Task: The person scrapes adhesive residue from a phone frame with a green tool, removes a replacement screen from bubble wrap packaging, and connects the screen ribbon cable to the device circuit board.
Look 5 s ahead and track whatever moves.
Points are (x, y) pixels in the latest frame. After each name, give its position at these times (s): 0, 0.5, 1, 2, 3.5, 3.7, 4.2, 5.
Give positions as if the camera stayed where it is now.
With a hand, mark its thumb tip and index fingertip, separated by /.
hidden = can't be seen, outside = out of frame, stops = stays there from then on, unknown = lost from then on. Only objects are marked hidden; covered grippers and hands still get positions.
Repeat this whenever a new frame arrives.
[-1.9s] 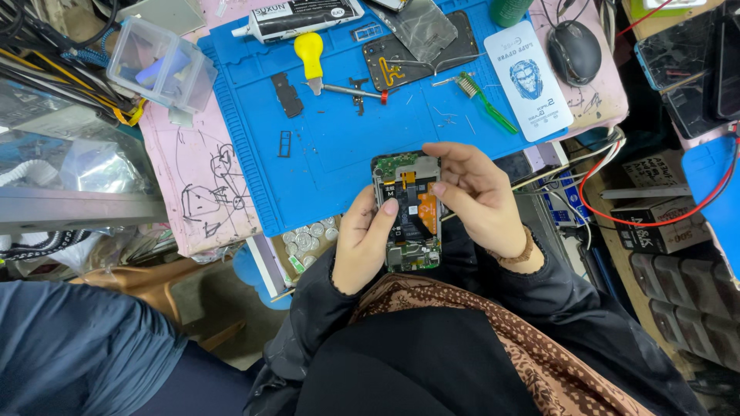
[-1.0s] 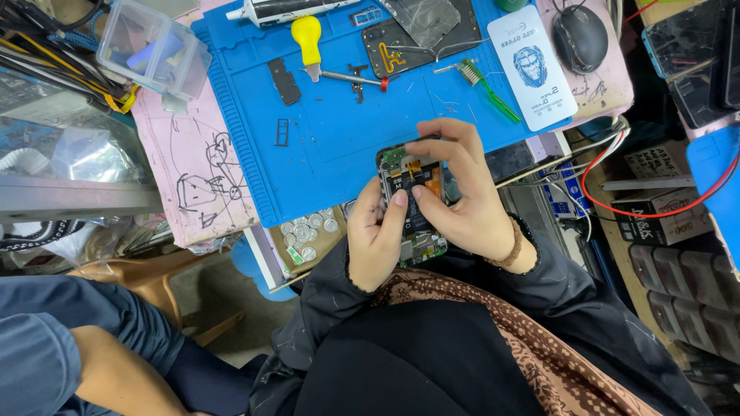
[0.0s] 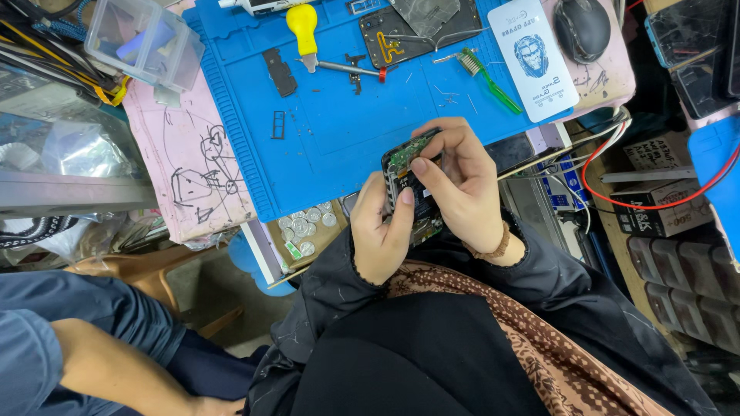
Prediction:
opened smartphone with exposed circuit board: (416, 190) (416, 190) (415, 192) (415, 209) stops
left hand: (409, 191)/(407, 180) (408, 191)/(407, 176) (407, 194)/(405, 177) (401, 182)/(404, 166) stops
right hand: (417, 166)/(427, 155) (416, 164)/(446, 160) (413, 165)/(447, 162) (415, 170)/(447, 175) (415, 183)/(407, 157) (418, 187)/(409, 156) (415, 180)/(411, 156) (411, 185)/(411, 155)

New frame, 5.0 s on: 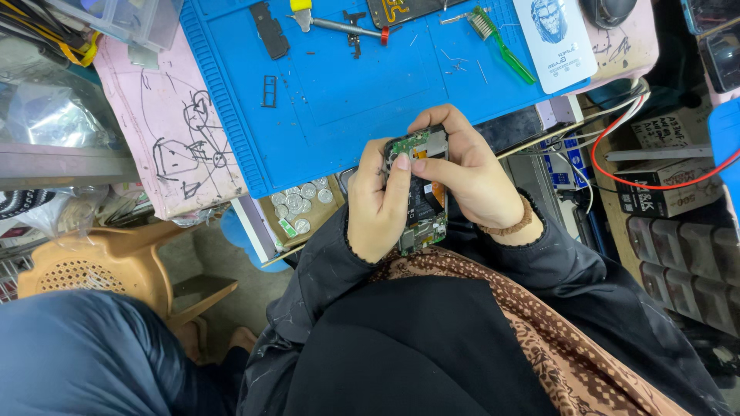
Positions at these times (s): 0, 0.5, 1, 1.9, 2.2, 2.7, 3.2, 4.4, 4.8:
right hand: (415, 162)/(416, 128) (414, 157)/(414, 130) (417, 155)/(413, 127) (417, 157)/(415, 133) (416, 156)/(416, 131) (418, 158)/(417, 129) (433, 169)/(440, 157) (429, 168)/(417, 146) (430, 168)/(416, 145)

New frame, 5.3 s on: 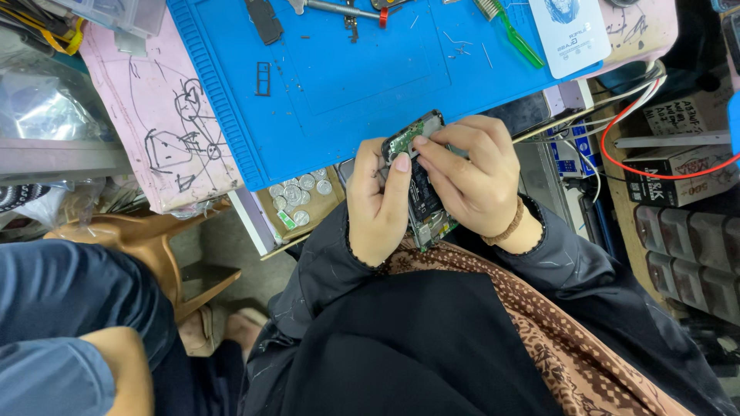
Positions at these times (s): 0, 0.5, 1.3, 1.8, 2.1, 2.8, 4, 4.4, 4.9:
opened smartphone with exposed circuit board: (420, 180) (423, 182) (421, 186) (419, 189) (419, 189) (419, 194) (415, 196) (415, 203) (415, 203)
left hand: (405, 160)/(405, 146) (409, 161)/(409, 148) (420, 164)/(410, 142) (415, 159)/(407, 139) (416, 164)/(407, 144) (416, 165)/(408, 153) (411, 167)/(405, 152) (412, 167)/(410, 153) (416, 176)/(410, 157)
right hand: (424, 155)/(419, 138) (423, 150)/(427, 140) (430, 153)/(423, 139) (437, 157)/(424, 143) (440, 151)/(434, 123) (425, 153)/(413, 135) stops

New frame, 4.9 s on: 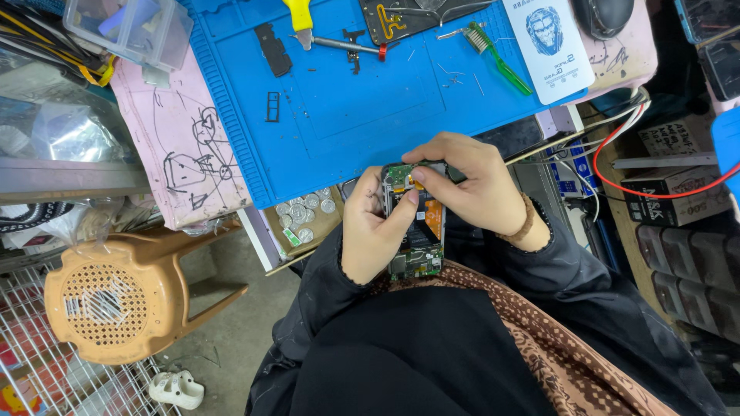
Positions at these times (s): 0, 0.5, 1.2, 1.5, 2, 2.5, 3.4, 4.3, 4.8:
opened smartphone with exposed circuit board: (414, 221) (414, 218) (412, 212) (403, 187) (394, 159) (400, 155) (400, 158) (376, 152) (365, 136)
left hand: (415, 194)/(409, 177) (413, 190)/(408, 180) (409, 184)/(407, 169) (400, 154)/(396, 138) (394, 126)/(390, 117) (399, 127)/(393, 106) (398, 130)/(391, 114) (364, 108)/(365, 102) (348, 90)/(349, 85)
right hand: (419, 173)/(412, 158) (424, 174)/(416, 158) (427, 169)/(410, 156) (410, 142)/(401, 124) (402, 116)/(393, 92) (406, 120)/(399, 92) (412, 126)/(398, 97) (495, 121)/(491, 102) (436, 305)/(418, 328)

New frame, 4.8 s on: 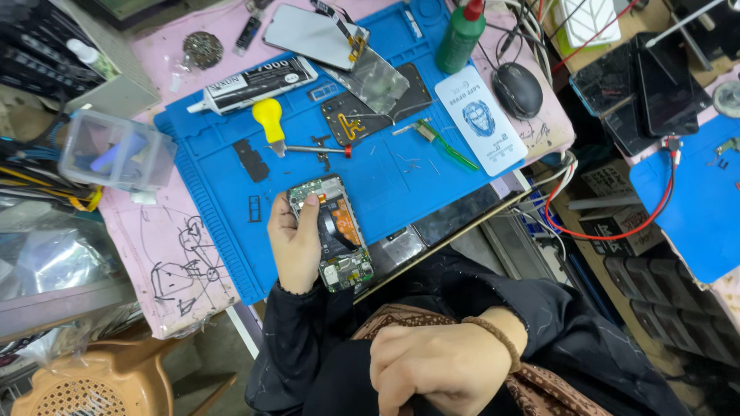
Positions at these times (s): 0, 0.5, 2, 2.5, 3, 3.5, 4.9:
opened smartphone with exposed circuit board: (331, 232) (330, 231) (328, 247) (335, 249) (343, 256) (344, 259) (350, 262)
black curved tweezers: hidden hidden hidden (396, 200) (393, 231) (394, 238) (401, 242)
left hand: (311, 197)/(312, 192) (314, 195)/(314, 192) (310, 214)/(309, 203) (325, 222)/(321, 206) (336, 237)/(328, 223) (342, 244)/(332, 232) (349, 247)/(338, 242)
right hand: (410, 385)/(395, 413) (425, 385)/(406, 400) (372, 14)/(371, 15) (378, 201)/(368, 188) (376, 237)/(372, 223) (380, 244)/(378, 230) (386, 247)/(385, 239)

